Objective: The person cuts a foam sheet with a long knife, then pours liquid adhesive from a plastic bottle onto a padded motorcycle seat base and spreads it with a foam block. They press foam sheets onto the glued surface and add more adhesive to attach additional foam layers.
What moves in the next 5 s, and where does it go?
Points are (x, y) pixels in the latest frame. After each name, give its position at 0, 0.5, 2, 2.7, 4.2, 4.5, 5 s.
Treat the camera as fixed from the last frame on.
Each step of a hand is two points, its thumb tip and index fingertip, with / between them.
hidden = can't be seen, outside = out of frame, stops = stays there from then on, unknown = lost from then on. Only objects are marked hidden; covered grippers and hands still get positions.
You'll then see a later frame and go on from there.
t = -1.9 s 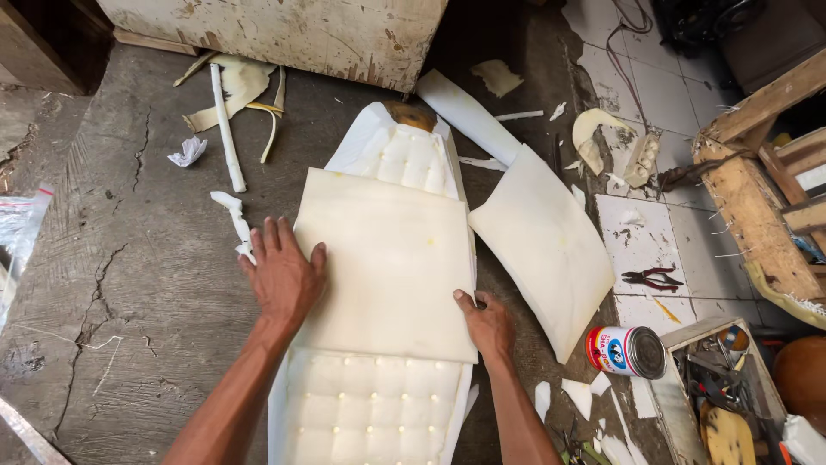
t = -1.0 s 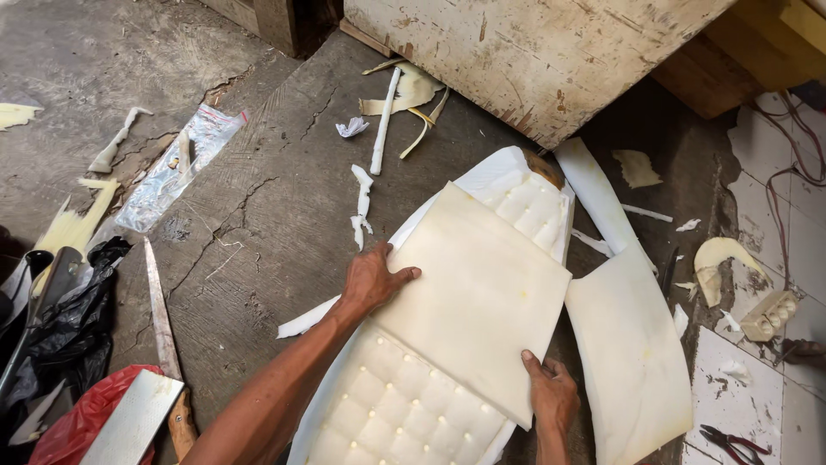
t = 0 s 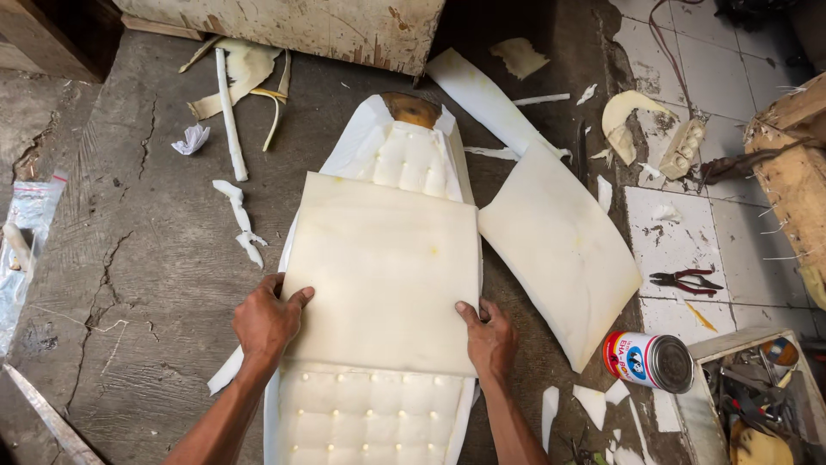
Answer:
square white foam sheet with a yellow stain: (383, 274) (382, 277) (356, 406) (334, 369) (376, 370) (356, 369) (354, 389)
small white foam block: hidden hidden hidden hidden (650, 419) (664, 395) (583, 461)
left hand: (317, 284)/(284, 270) (314, 288)/(283, 279) (269, 393)/(265, 342) (276, 389)/(257, 353) (457, 443)/(481, 398) (420, 427)/(446, 386) (420, 423)/(445, 385)
right hand: (455, 304)/(476, 301) (452, 305)/(477, 301) (482, 406)/(494, 370) (567, 388)/(593, 357) (604, 400)/(677, 408) (641, 367)/(705, 381) (568, 441)/(575, 434)

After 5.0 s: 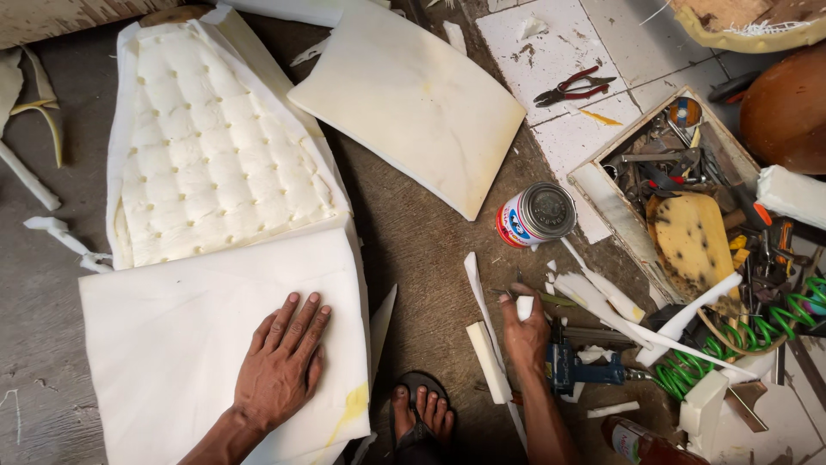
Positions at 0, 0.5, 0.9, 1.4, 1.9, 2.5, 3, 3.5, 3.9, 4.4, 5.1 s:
square white foam sheet with a yellow stain: (222, 351) (201, 369) (136, 214) (232, 208) (233, 248) (208, 238) (223, 192) (223, 196) (217, 193) (236, 234) (250, 242)
small white foam block: (524, 307) (384, 363) (383, 260) (341, 182) (310, 86) (339, 213) (330, 144) (328, 168) (320, 174) (342, 205) (364, 215)
left hand: (321, 350)/(327, 304) (334, 365)/(307, 287) outside (122, 220)/(81, 213) (30, 213)/outside (80, 234)/(85, 227) (114, 193)/(89, 207) (127, 199)/(101, 221) (124, 196)/(99, 233) (147, 239)/(137, 274) (143, 247)/(128, 277)
right hand: (502, 296)/(512, 287) (374, 381)/(340, 339) (361, 241)/(347, 209) (303, 190)/(327, 176) (269, 138)/(242, 106) (295, 213)/(326, 184) (308, 153)/(323, 126) (295, 174)/(324, 167) (296, 178)/(326, 165) (325, 207)/(344, 190) (348, 221)/(367, 205)

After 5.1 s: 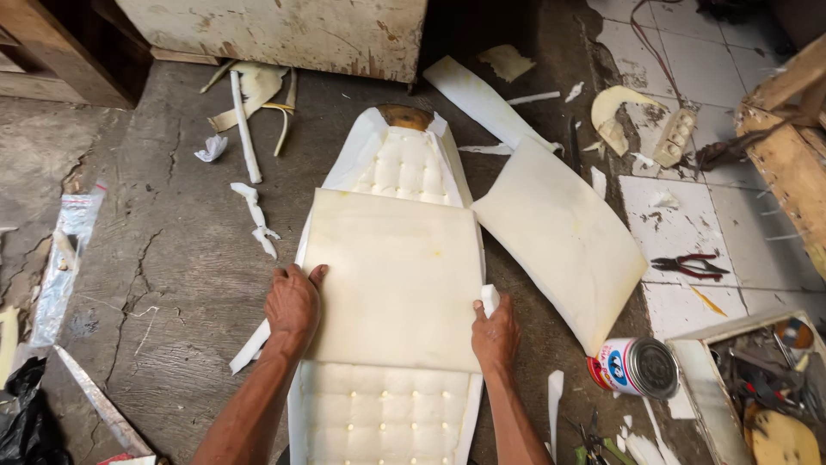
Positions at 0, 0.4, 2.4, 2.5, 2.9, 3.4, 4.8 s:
square white foam sheet with a yellow stain: (392, 280) (397, 282) (378, 281) (378, 281) (258, 277) (152, 418) (172, 403)
small white foam block: (489, 300) (500, 299) hidden hidden hidden (586, 401) outside
plastic bottle of amber adhesive with blue cap: hidden hidden hidden hidden hidden (558, 367) (491, 430)
left hand: (330, 252)/(298, 268) (339, 268)/(288, 264) (316, 354)/(276, 341) (321, 337)/(276, 334) (191, 330)/(163, 327) (150, 395)/(113, 378) outside/(494, 432)

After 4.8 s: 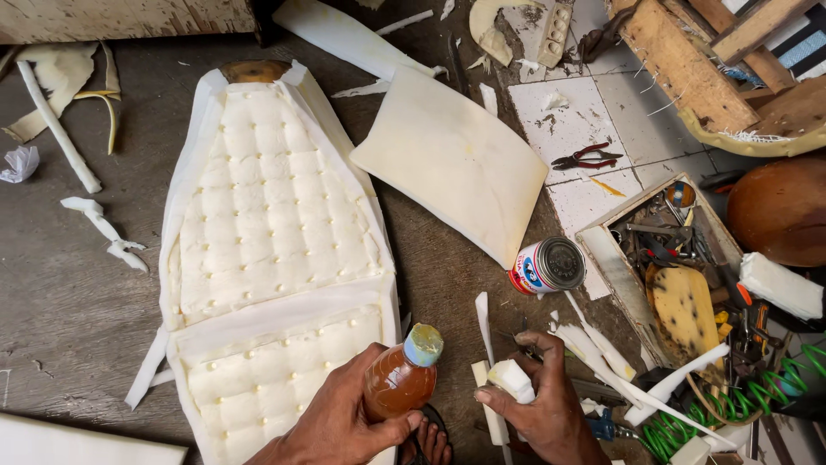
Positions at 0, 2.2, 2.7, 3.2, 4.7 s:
small white foam block: (512, 381) (318, 100) (360, 160) (371, 172) (349, 383)
plastic bottle of amber adhesive with blue cap: (398, 381) hidden hidden hidden (264, 454)
right hand: (483, 388)/(507, 341) (326, 108)/(307, 101) (365, 154)/(348, 153) (383, 182)/(365, 177) (362, 380)/(334, 372)

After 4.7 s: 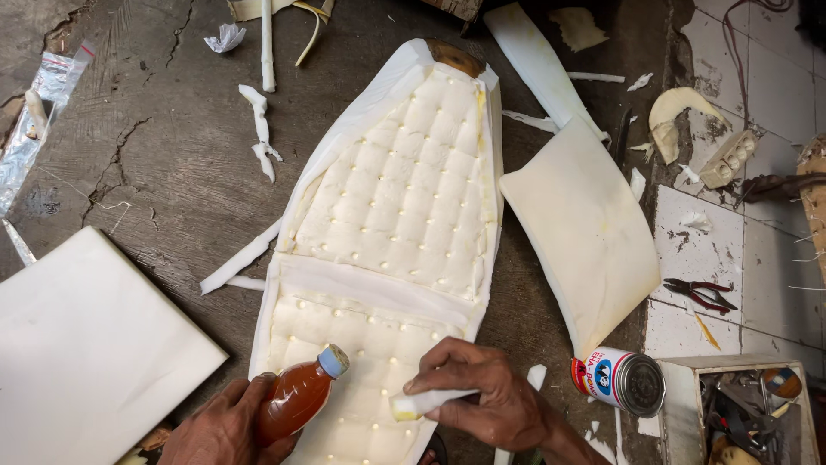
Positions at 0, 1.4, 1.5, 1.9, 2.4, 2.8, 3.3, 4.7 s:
small white foam block: (426, 403) (488, 329) (499, 303) (472, 352) (412, 380) (502, 283) (501, 277) (492, 397)
plastic bottle of amber adhesive with blue cap: (287, 404) (301, 432) (302, 430) (296, 430) (283, 424) (295, 395) (290, 405) (359, 391)
left hand: (284, 451)/(262, 379) (303, 462)/(299, 383) (290, 464)/(295, 391) outside/(301, 393) (313, 454)/(309, 373) (310, 428)/(302, 357) (303, 432)/(295, 362) (384, 417)/(392, 370)
right hand: (439, 407)/(417, 384) (495, 323)/(482, 304) (497, 325)/(487, 307) (468, 361)/(455, 336) (400, 392)/(397, 360) (494, 295)/(492, 271) (503, 298)/(495, 280) (478, 405)/(482, 373)

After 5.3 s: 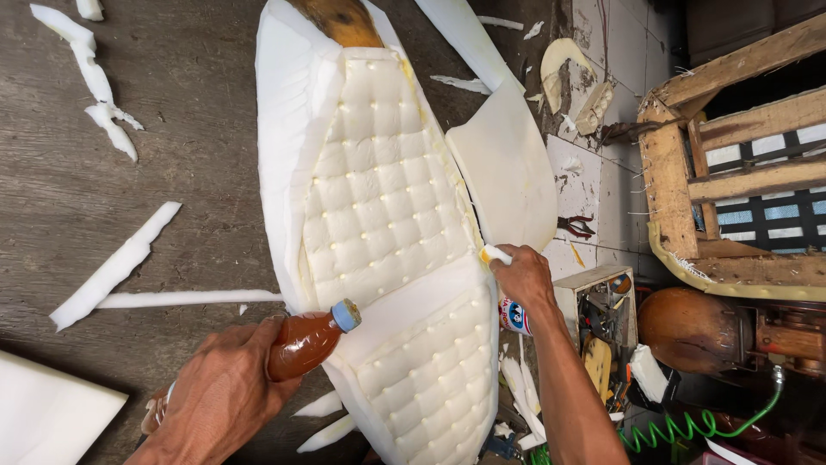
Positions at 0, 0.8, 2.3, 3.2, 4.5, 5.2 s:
small white foam block: (496, 254) (436, 293) (410, 338) (491, 298) (379, 323) (387, 296)
plastic bottle of amber adhesive with blue cap: (265, 362) (262, 332) (273, 369) (266, 347) (249, 317) (255, 339)
left hand: (300, 372)/(288, 333) (297, 342)/(284, 293) (305, 378)/(302, 327) (296, 361)/(293, 312) (285, 328)/(273, 281) (289, 345)/(284, 289)
right hand: (491, 262)/(497, 246) (433, 297)/(438, 285) (402, 356)/(396, 329) (488, 307)/(488, 292) (370, 349)/(366, 331) (373, 300)/(370, 276)

